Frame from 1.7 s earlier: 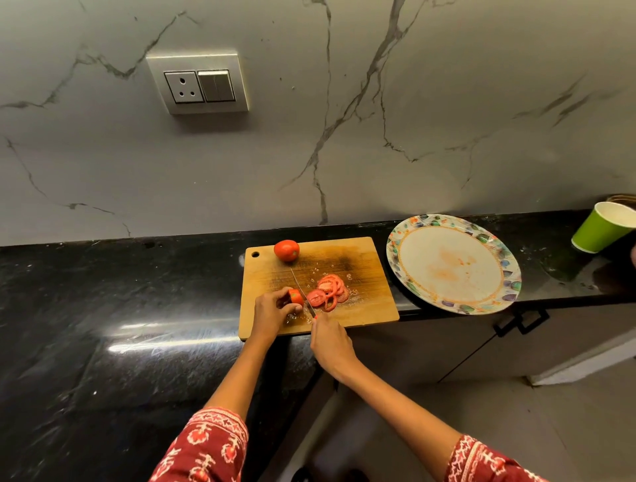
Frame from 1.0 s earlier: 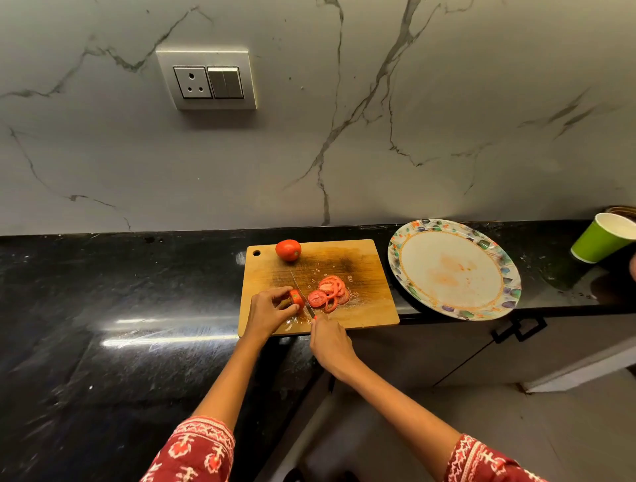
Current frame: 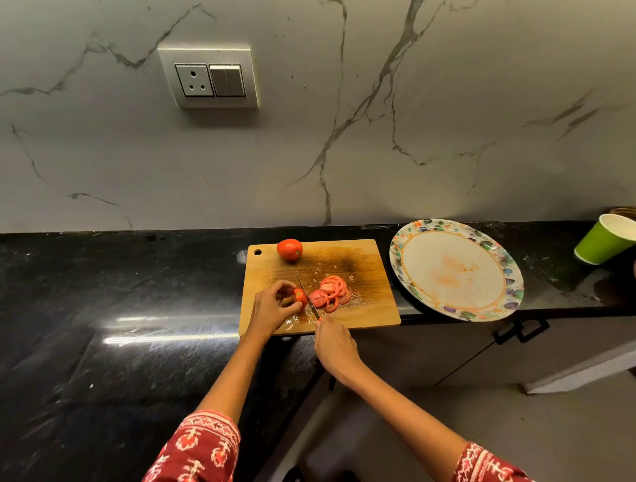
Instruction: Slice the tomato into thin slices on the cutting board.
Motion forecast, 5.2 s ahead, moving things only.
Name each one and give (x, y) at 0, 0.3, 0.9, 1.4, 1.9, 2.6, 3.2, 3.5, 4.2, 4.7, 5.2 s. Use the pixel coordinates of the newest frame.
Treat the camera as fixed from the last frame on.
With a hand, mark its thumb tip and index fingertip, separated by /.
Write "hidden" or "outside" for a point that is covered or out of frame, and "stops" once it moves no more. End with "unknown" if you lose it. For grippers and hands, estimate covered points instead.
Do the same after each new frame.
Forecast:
small kitchen knife: (310, 302) (305, 295) (304, 295) (304, 302) (308, 315) (317, 305) (307, 303) (307, 300) (308, 301) (303, 295) (304, 307)

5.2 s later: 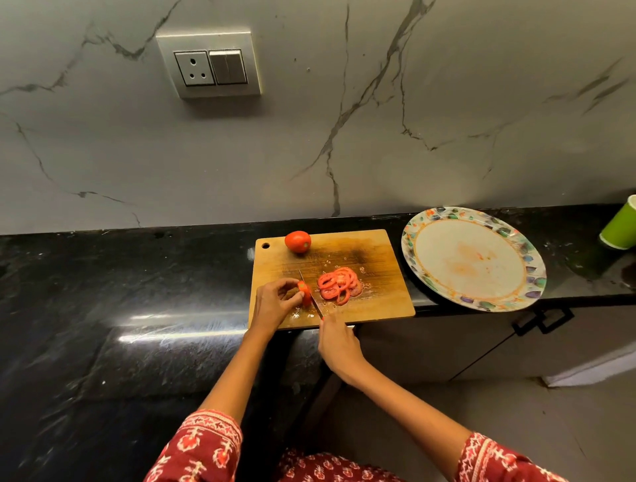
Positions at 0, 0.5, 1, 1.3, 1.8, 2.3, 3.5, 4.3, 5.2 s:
small kitchen knife: (314, 300) (316, 290) (313, 290) (313, 287) (308, 287) (311, 293) (332, 287) (319, 297) (333, 283)
left hand: (301, 294)/(299, 283) (304, 295)/(301, 283) (306, 295)/(302, 283) (309, 296)/(306, 284) (305, 296)/(304, 287) (307, 295)/(305, 285) (308, 307)/(298, 285) (311, 305)/(304, 282) (306, 302)/(305, 279)
right hand: (323, 321)/(324, 321) (328, 313)/(328, 313) (326, 313)/(328, 308) (325, 308)/(327, 306) (320, 308)/(320, 306) (325, 314)/(324, 308) (342, 309)/(343, 316) (325, 313)/(327, 321) (339, 302)/(339, 312)

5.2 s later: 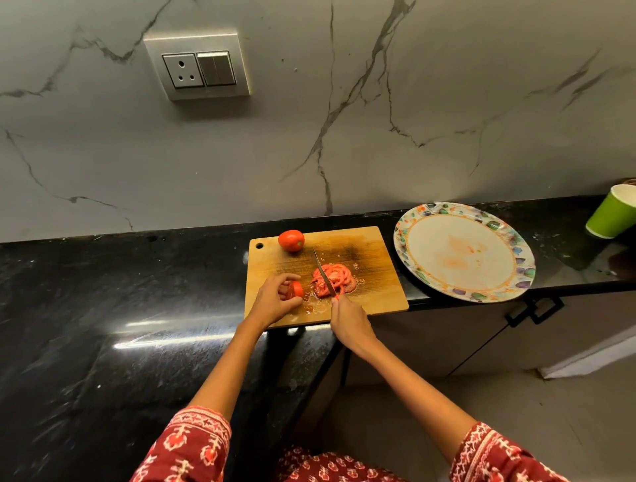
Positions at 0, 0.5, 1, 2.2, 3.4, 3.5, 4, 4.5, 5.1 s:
small kitchen knife: (327, 279) (320, 280) (312, 286) (311, 290) (309, 293) (310, 290) (325, 276) (328, 276) (323, 276)
left hand: (300, 299)/(299, 277) (308, 297)/(298, 267) (306, 297)/(298, 271) (308, 301)/(300, 280) (303, 297)/(298, 281) (304, 297)/(299, 282) (298, 311)/(292, 286) (300, 316)/(294, 288) (296, 309)/(284, 283)
right hand: (334, 298)/(334, 308) (328, 300)/(330, 308) (322, 305)/(325, 315) (321, 309)/(323, 314) (319, 312)/(322, 312) (319, 311)/(322, 311) (329, 294)/(333, 300) (334, 295)/(336, 300) (328, 294)/(331, 302)

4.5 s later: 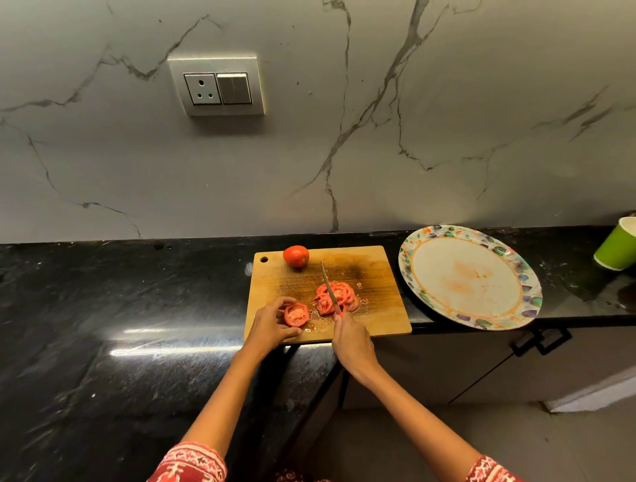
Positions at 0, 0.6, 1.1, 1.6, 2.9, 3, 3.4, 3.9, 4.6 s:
small kitchen knife: (332, 294) (326, 294) (328, 292) (313, 303) (311, 297) (309, 294) (310, 293) (311, 301) (308, 304)
partly sliced tomato: (296, 314) (287, 312) (303, 301) stops
left hand: (301, 333)/(296, 304) (297, 326)/(287, 299) (309, 313)/(303, 291) (309, 319)/(302, 295) (309, 315)/(302, 294) (308, 315)/(301, 295) (309, 313)/(300, 296) (299, 303)/(293, 291) (304, 309)/(301, 297)
right hand: (337, 314)/(338, 319) (331, 313)/(333, 321) (333, 311)/(334, 321) (320, 322)/(322, 328) (319, 316)/(322, 321) (317, 311)/(319, 316) (317, 311)/(318, 318) (316, 318)/(317, 327) (318, 322)/(319, 326)

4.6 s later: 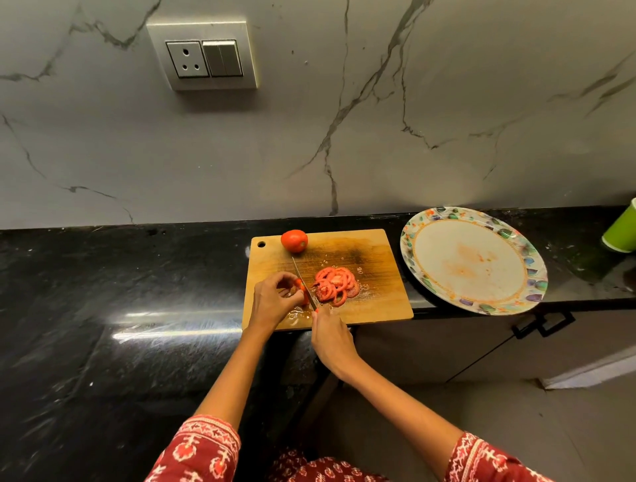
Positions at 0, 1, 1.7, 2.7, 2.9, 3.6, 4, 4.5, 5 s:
small kitchen knife: (307, 291) (306, 298) (306, 301) (305, 306) (303, 301) (307, 306) (301, 297) stops
partly sliced tomato: (300, 289) (299, 290) (297, 285) (297, 287) (295, 284) (294, 284) (288, 284) (288, 292) (287, 295)
left hand: (303, 295)/(300, 283) (300, 293)/(299, 284) (297, 293)/(295, 279) (295, 291)/(291, 279) (293, 292)/(289, 280) (294, 285)/(287, 272) (292, 292)/(287, 280) (287, 294)/(282, 286) (302, 307)/(284, 288)
right hand: (317, 309)/(318, 313) (316, 317)/(318, 314) (316, 318)/(315, 314) (319, 327)/(318, 321) (317, 321)/(316, 318) (325, 331)/(323, 326) (320, 316)/(317, 308) (326, 327)/(323, 321) (324, 329)/(321, 323)

